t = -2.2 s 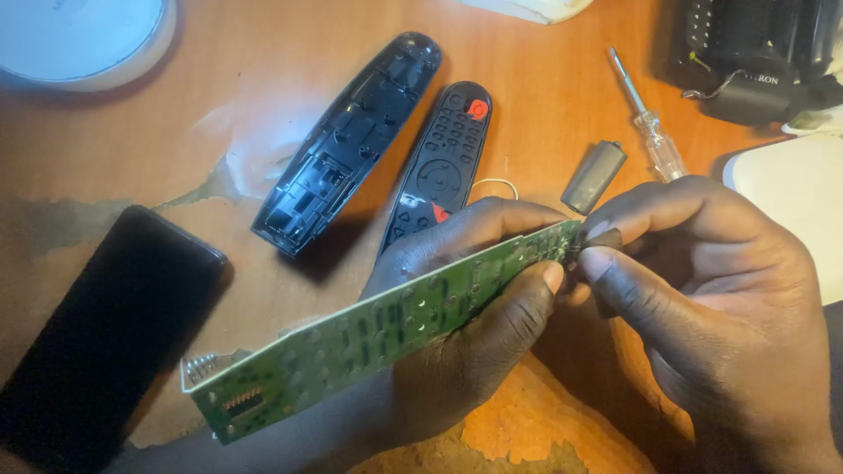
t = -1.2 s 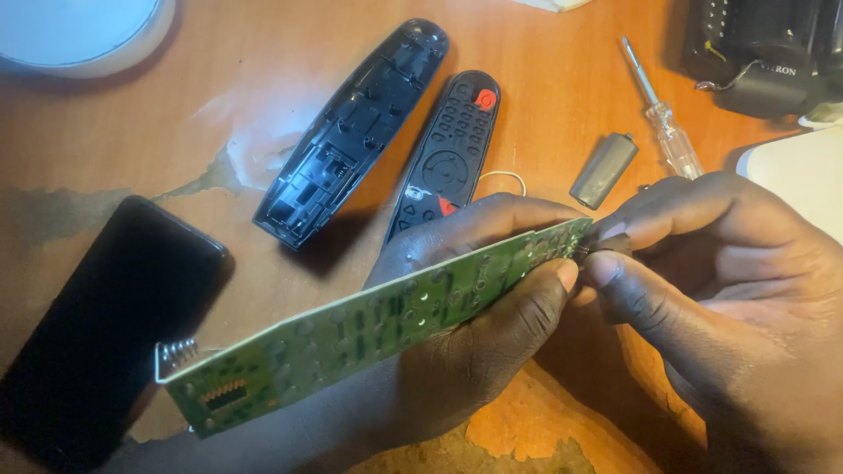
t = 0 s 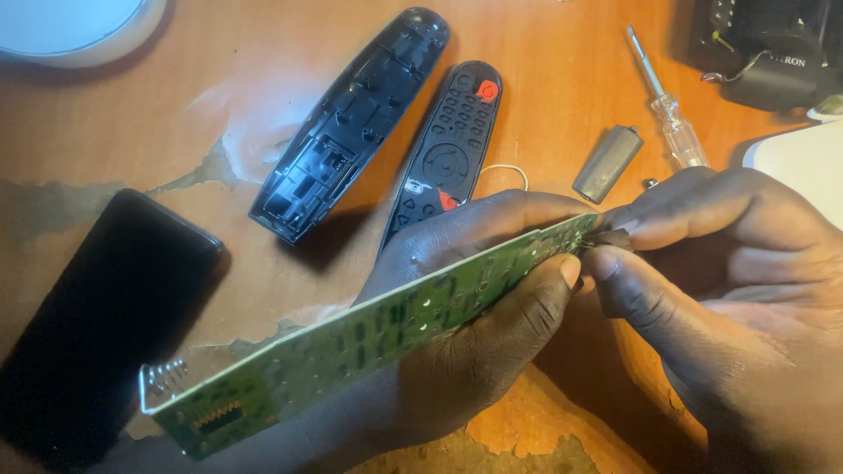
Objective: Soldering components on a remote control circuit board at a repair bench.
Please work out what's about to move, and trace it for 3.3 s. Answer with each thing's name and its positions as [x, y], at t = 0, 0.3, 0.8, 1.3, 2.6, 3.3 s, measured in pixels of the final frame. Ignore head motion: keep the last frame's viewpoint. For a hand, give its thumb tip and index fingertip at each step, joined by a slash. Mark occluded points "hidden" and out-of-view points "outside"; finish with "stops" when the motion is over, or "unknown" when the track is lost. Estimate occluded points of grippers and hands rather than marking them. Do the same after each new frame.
left hand: [572, 259]/[617, 230] [562, 259]/[604, 236] [565, 263]/[609, 233] [565, 265]/[604, 236] [555, 270]/[602, 241] [554, 270]/[603, 241]

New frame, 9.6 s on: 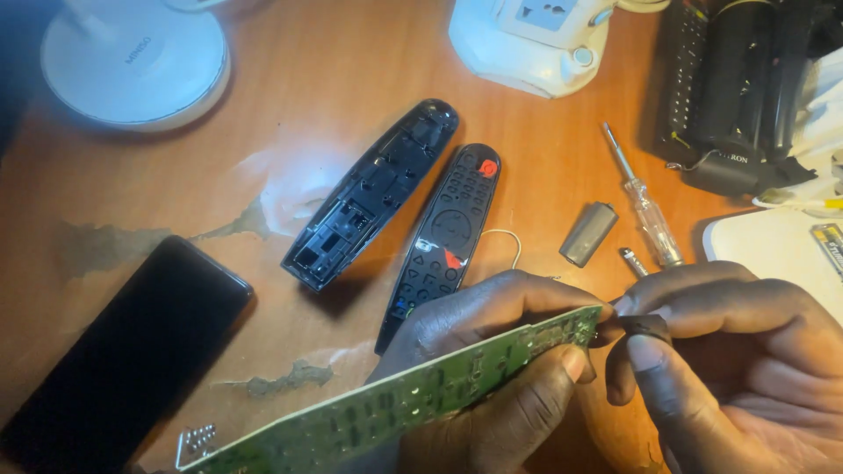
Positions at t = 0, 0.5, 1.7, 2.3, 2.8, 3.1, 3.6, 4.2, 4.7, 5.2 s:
small dark flexible strip: [645, 325] [617, 329] [603, 326] stops
left hand: [580, 354]/[607, 327] [570, 354]/[603, 335] [562, 348]/[594, 321] stops
right hand: [650, 348]/[665, 328] [616, 356]/[634, 329] [602, 348]/[622, 328] [601, 346]/[618, 323] stops

